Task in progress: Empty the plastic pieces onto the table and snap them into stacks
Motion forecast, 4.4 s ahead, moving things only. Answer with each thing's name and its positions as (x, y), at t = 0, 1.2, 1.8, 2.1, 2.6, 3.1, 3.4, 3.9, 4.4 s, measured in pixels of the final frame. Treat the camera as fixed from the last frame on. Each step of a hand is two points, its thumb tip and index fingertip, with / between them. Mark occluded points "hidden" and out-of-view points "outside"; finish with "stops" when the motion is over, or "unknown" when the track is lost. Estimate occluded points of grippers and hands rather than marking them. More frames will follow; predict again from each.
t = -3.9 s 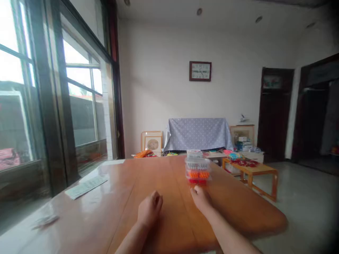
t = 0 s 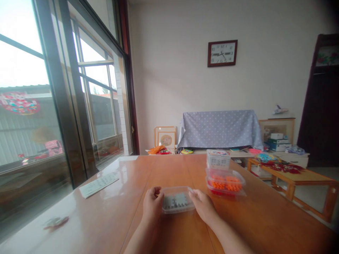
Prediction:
clear plastic tub (for gray pieces): (176, 202) (177, 205) (178, 204) (177, 198) (182, 196) (183, 193) (183, 192) (183, 193) (184, 196)
clear plastic lid (for gray pieces): (176, 198) (177, 199) (178, 199) (176, 194) (181, 190) (182, 188) (183, 188) (182, 188) (188, 180)
gray interlocking plastic pieces: (175, 202) (176, 204) (175, 204) (176, 199) (183, 197) (184, 194) (184, 191) (183, 192) (186, 197)
left hand: (163, 193)/(161, 189) (161, 191)/(159, 194) (160, 190)/(159, 194) (160, 190)/(158, 196) (167, 196)/(166, 197) (175, 202)/(175, 202) (178, 202)/(179, 204) stops
right hand: (191, 193)/(190, 196) (191, 192)/(188, 194) (192, 191)/(191, 191) (190, 195)/(190, 189) (193, 194)/(194, 189) (183, 202)/(183, 192) (182, 205)/(180, 201) (184, 200)/(181, 202) (196, 190)/(193, 186)

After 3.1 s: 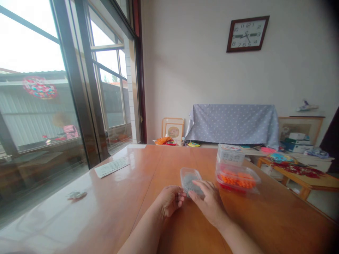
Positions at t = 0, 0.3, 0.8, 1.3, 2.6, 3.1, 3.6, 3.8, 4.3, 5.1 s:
clear plastic tub (for gray pieces): (191, 183) (192, 183) (191, 183) (192, 186) (192, 187) (192, 187) (190, 186) (189, 184) (189, 178) (198, 170)
clear plastic lid (for gray pieces): (191, 179) (192, 178) (191, 179) (198, 172) (170, 164) (153, 170) (137, 175) stops
left hand: (183, 191)/(183, 191) (187, 191)/(187, 193) (189, 193)/(190, 193) (189, 193)/(187, 195) (158, 171)/(157, 175) unknown
right hand: (192, 192)/(192, 183) (191, 194)/(188, 191) (194, 191)/(190, 191) (207, 182)/(203, 178) (210, 180)/(208, 176) (204, 185)/(205, 183) (201, 186)/(203, 194) (199, 182)/(197, 185) (197, 181)/(200, 171) (199, 183)/(207, 170)

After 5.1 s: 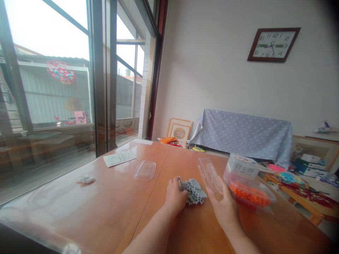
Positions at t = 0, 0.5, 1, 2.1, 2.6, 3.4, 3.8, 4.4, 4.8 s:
clear plastic tub (for gray pieces): (210, 176) (206, 175) (195, 179) (169, 166) (148, 170) (147, 168) (145, 168) (148, 166) (148, 166)
orange interlocking plastic pieces: (249, 195) (249, 195) (249, 195) (249, 195) (249, 195) (249, 195) (249, 195) (249, 195) (243, 190)
left hand: (183, 193)/(180, 179) (184, 190)/(183, 185) (185, 176)/(186, 183) (164, 167)/(162, 173) (144, 167)/(143, 174) (152, 174)/(154, 170) (154, 174)/(154, 170) (178, 176)/(177, 175) (225, 181)/(222, 183)
right hand: (210, 190)/(219, 177) (217, 188)/(220, 181) (209, 185)/(205, 185) (208, 190)/(205, 194) (209, 191)/(207, 195) (209, 190)/(206, 195) (208, 190)/(206, 196) (219, 184)/(216, 191) (265, 188)/(258, 188)

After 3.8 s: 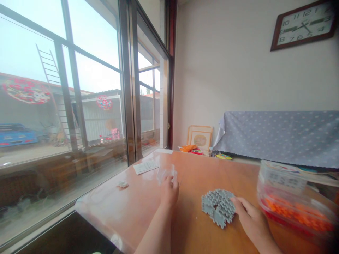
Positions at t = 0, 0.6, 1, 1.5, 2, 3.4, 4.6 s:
clear plastic tub (for orange pieces): (295, 211) (295, 211) (296, 206) (291, 204) (259, 188) (222, 198) (224, 195)
clear plastic lid (for orange pieces): (296, 202) (296, 202) (297, 198) (293, 196) (259, 180) (222, 193) (203, 175)
orange interlocking plastic pieces: (295, 213) (295, 213) (286, 206) (283, 204) (264, 192) (224, 201) (225, 195)
left hand: (176, 181)/(176, 178) (199, 184)/(198, 183) (256, 192)/(252, 195) (275, 194)/(272, 195) (243, 183)/(239, 183) (206, 186)/(202, 183) (192, 177)/(189, 177)
right hand: (235, 201)/(234, 208) (246, 194)/(244, 203) (315, 204)/(305, 203) (317, 203)/(306, 204) (312, 199)/(300, 196) (248, 193)/(237, 201) (248, 194)/(246, 199)

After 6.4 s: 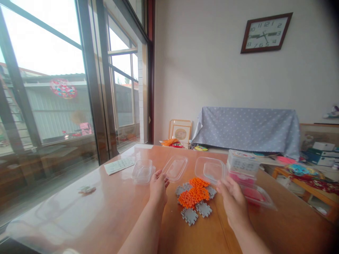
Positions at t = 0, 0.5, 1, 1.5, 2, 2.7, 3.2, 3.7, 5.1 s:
clear plastic tub (for orange pieces): (210, 170) (201, 179) (203, 178) (200, 180) (197, 182) (165, 166) hidden hidden (141, 169)
clear plastic lid (for orange pieces): (175, 169) (190, 175) (183, 172) (189, 173) (195, 177) (167, 162) (163, 163) (158, 165) (165, 171)
left hand: (167, 173)/(161, 171) (174, 173)/(169, 170) (170, 172)/(166, 172) (173, 173)/(168, 172) (177, 173)/(177, 172) (160, 166)/(158, 170) unknown
right hand: (220, 183)/(227, 177) (219, 181)/(216, 183) (222, 181)/(220, 184) (220, 182)/(218, 184) (215, 182)/(214, 184) (215, 180)/(208, 183) stops

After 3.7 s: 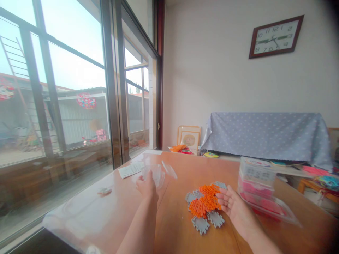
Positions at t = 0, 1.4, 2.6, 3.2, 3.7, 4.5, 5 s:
clear plastic lid (for orange pieces): (168, 170) (175, 177) (144, 167) (146, 166) stops
orange interlocking plastic pieces: (206, 201) (206, 201) (206, 201) (210, 196) (205, 193) (196, 194) (195, 188)
right hand: (227, 187)/(220, 191) (225, 188)/(221, 191) (223, 191)/(218, 194) (217, 196)/(218, 190) (211, 205)/(208, 196) (199, 192)/(206, 180) (201, 183)/(200, 177)

